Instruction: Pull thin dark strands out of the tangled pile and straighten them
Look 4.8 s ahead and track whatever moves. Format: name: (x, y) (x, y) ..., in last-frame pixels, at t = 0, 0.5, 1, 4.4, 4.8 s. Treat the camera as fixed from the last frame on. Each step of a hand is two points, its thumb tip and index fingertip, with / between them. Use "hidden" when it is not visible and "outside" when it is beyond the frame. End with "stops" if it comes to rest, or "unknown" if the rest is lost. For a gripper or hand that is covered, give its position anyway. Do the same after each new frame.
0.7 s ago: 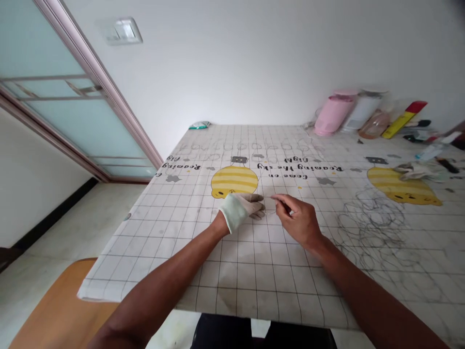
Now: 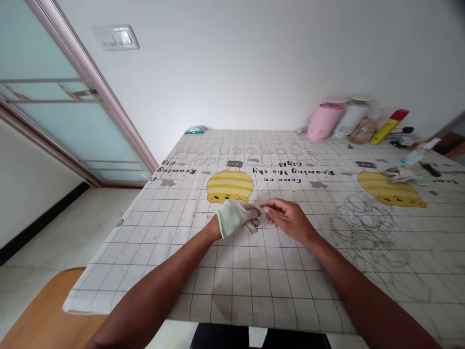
thin dark strand: (261, 211) (270, 231) (262, 210) hidden hidden
left hand: (261, 214)/(261, 219) (271, 235)/(266, 237) (261, 206)/(258, 212) (239, 227)/(236, 228) (234, 224)/(229, 225)
right hand: (267, 210)/(261, 207) (276, 203)/(269, 203) (271, 204)/(266, 207) unknown

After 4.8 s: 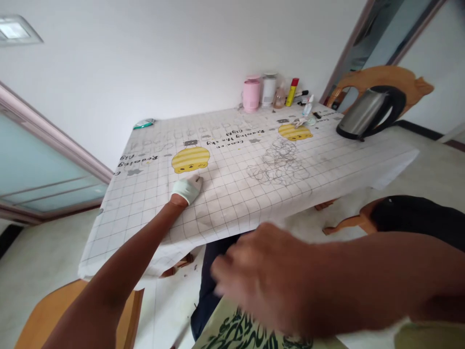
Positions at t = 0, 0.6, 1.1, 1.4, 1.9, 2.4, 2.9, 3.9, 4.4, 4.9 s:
thin dark strand: hidden hidden (304, 145) (304, 142) (290, 139) (266, 120) (222, 129) (213, 150) (216, 159) (214, 159)
left hand: (201, 178)/(199, 184) (200, 177)/(198, 183) (199, 178)/(197, 183) (199, 178)/(198, 184) (199, 179)/(197, 184) (206, 167)/(210, 173) (202, 142)/(206, 142) (210, 151)/(211, 152) (218, 165)/(222, 164) (214, 163)/(217, 160)
right hand: (229, 291)/(233, 291) (315, 155)/(316, 156) (308, 143)/(307, 144) (306, 139)/(307, 139) (296, 136)/(293, 140) (269, 114)/(267, 116) (228, 124)/(225, 125) (214, 145)/(214, 150) (215, 154)/(214, 158) (214, 153)/(216, 162)

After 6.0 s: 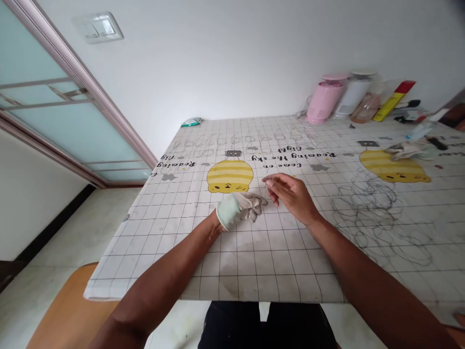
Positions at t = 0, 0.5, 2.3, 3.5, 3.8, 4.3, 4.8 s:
thin dark strand: (264, 195) (265, 189) (253, 197) (253, 193) (252, 194) (251, 192) (255, 193)
left hand: (265, 200)/(265, 204) (257, 187)/(260, 192) (248, 199)/(249, 206) (235, 193)/(237, 202) (240, 195)/(242, 205) (236, 185)/(242, 189) (253, 191)/(255, 198)
right hand: (269, 183)/(265, 185) (276, 182)/(279, 192) (265, 196)/(256, 199) (266, 199)/(259, 190) (269, 196)/(257, 196) (263, 190)/(269, 202) (263, 189)/(260, 196)

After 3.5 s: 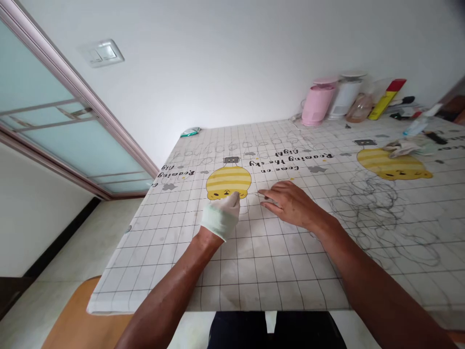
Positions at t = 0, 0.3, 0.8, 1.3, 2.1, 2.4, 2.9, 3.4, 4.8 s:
thin dark strand: (250, 199) (250, 200) (248, 198) (252, 199) (258, 202) (259, 203) (261, 207) (257, 215) (250, 203)
left hand: (232, 200)/(235, 208) (237, 201)/(240, 211) (233, 191)/(239, 195) (250, 197)/(252, 204) (257, 200)/(259, 205) (258, 203)/(258, 207) (264, 211)/(261, 217) (255, 207)/(255, 213) (244, 197)/(244, 203)
right hand: (263, 204)/(257, 195) (266, 201)/(254, 201) (258, 196)/(266, 207) (258, 195)/(257, 201) (262, 203)/(262, 212) (261, 194)/(260, 202) (263, 189)/(261, 197) (269, 188)/(262, 177) (256, 200)/(256, 208)

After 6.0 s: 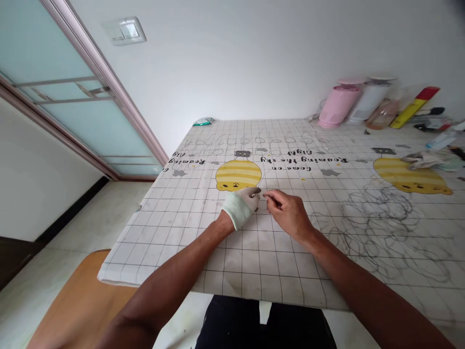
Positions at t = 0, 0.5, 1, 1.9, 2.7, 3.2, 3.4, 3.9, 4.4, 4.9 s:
thin dark strand: (262, 197) (261, 197) (254, 189) (207, 160) hidden hidden hidden hidden hidden hidden
thin dark strand: hidden hidden hidden hidden hidden hidden (319, 225) (367, 224) (388, 237) (390, 232)
left hand: (255, 196)/(261, 191) (251, 188)/(258, 190) (272, 247)/(266, 255) unknown
right hand: (268, 199)/(262, 201) (269, 196)/(263, 197) (256, 186)/(257, 190) (208, 161)/(209, 163) (301, 155)/(304, 162) unknown

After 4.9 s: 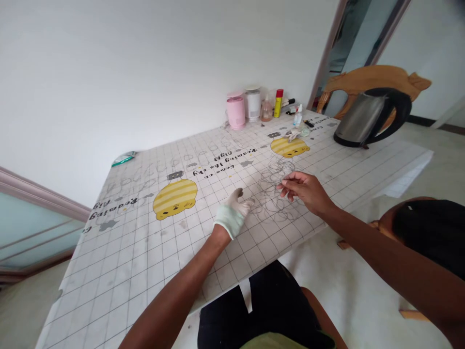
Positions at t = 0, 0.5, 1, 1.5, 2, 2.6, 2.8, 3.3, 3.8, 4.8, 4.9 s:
thin dark strand: (275, 192) (269, 191) (266, 188) (249, 185) (211, 199) (203, 199) (202, 198) (198, 192) (203, 197) (203, 204) (203, 204)
left hand: (251, 199)/(242, 188) (262, 197)/(261, 186) (263, 199)/(264, 192) (244, 205)/(247, 198) (203, 194)/(209, 192) (195, 203)/(201, 206) (191, 198)/(197, 202) (194, 198)/(202, 203) (200, 199)/(205, 197) (200, 199)/(207, 204) (200, 200)/(206, 204)
right hand: (281, 182)/(284, 184) (278, 182)/(282, 184) (268, 181)/(269, 184) (253, 170)/(256, 172) (217, 193)/(219, 196) (214, 196)/(209, 195) (211, 197)/(208, 197) (203, 188)/(202, 189) (204, 195)/(202, 197) (202, 203)/(205, 208) (201, 205)/(206, 212)

